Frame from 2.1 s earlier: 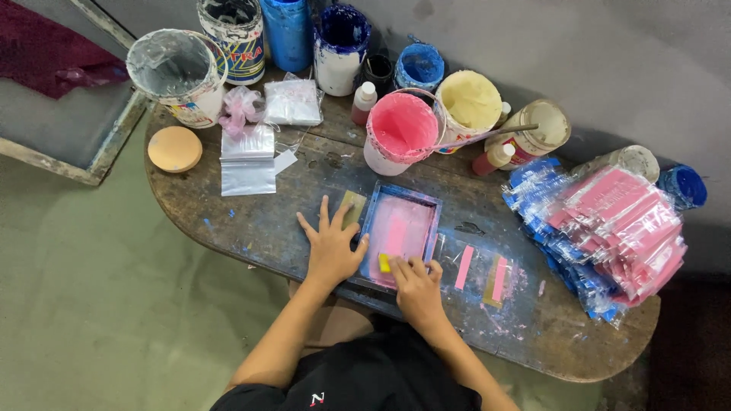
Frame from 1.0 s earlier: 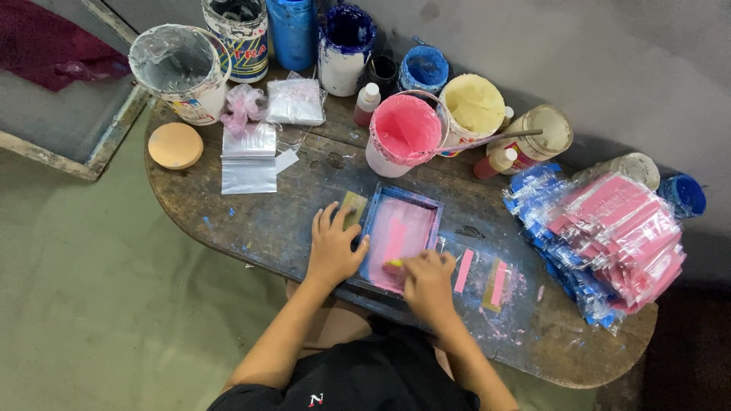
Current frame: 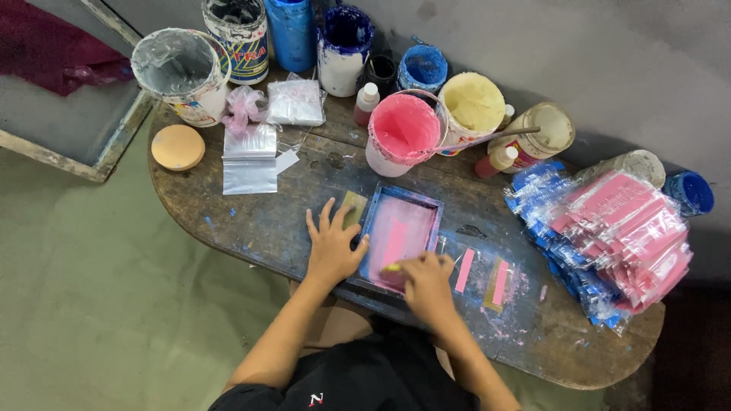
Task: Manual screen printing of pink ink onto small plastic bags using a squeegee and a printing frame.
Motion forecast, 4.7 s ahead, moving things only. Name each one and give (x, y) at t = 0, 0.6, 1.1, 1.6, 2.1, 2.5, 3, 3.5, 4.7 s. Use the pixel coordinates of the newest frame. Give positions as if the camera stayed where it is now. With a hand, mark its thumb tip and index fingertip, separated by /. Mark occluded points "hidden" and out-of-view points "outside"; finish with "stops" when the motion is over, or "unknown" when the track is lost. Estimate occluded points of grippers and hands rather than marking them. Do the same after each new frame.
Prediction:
yellow squeegee: (392, 269) (396, 263) (412, 209) (407, 198) (316, 160) stops
small blue screen printing frame: (400, 240) (401, 239) (397, 243) (398, 243) (396, 239) (393, 239) (378, 227) (318, 208) (313, 196)
clear plastic bag with pink stripes: (457, 267) (457, 267) (457, 267) (457, 267) (472, 262) (466, 263) (454, 261) (458, 261) (463, 267)
left hand: (366, 237)/(359, 235) (368, 236)/(359, 236) (368, 238)/(359, 237) (368, 239)/(359, 237) (370, 237)/(355, 234) (368, 235)/(355, 235) (350, 225)/(339, 228) (288, 207)/(275, 207) (394, 257)/(395, 259)
right hand: (409, 276)/(397, 269) (413, 277)/(401, 263) (418, 208)/(415, 202) (422, 204)/(423, 194) (524, 285)/(516, 275) (518, 292)/(508, 283) (519, 290)/(507, 282) (531, 283)/(531, 270) (382, 299)/(371, 278)

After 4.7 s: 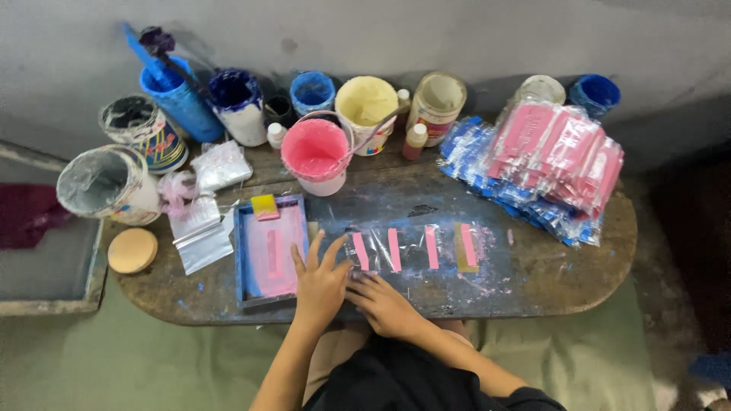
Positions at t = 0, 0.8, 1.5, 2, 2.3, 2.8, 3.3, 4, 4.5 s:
clear plastic bag with pink stripes: (411, 249) (537, 219) (578, 157) (538, 144) stops
left hand: (348, 266)/(350, 267) (504, 220)/(502, 213) (535, 134)/(535, 126) (501, 138)/(504, 129) (490, 177)/(494, 162) (390, 267)/(396, 257) (208, 298)/(205, 291) (201, 259)/(198, 253) (202, 257)/(186, 244)
right hand: (360, 308)/(342, 293) (555, 242)/(577, 217) (629, 186)/(652, 164) (623, 216)/(640, 198) (592, 240)/(611, 225) (410, 257)/(399, 245) (264, 303)/(249, 302) (221, 239)/(216, 237) (215, 244)/(197, 241)

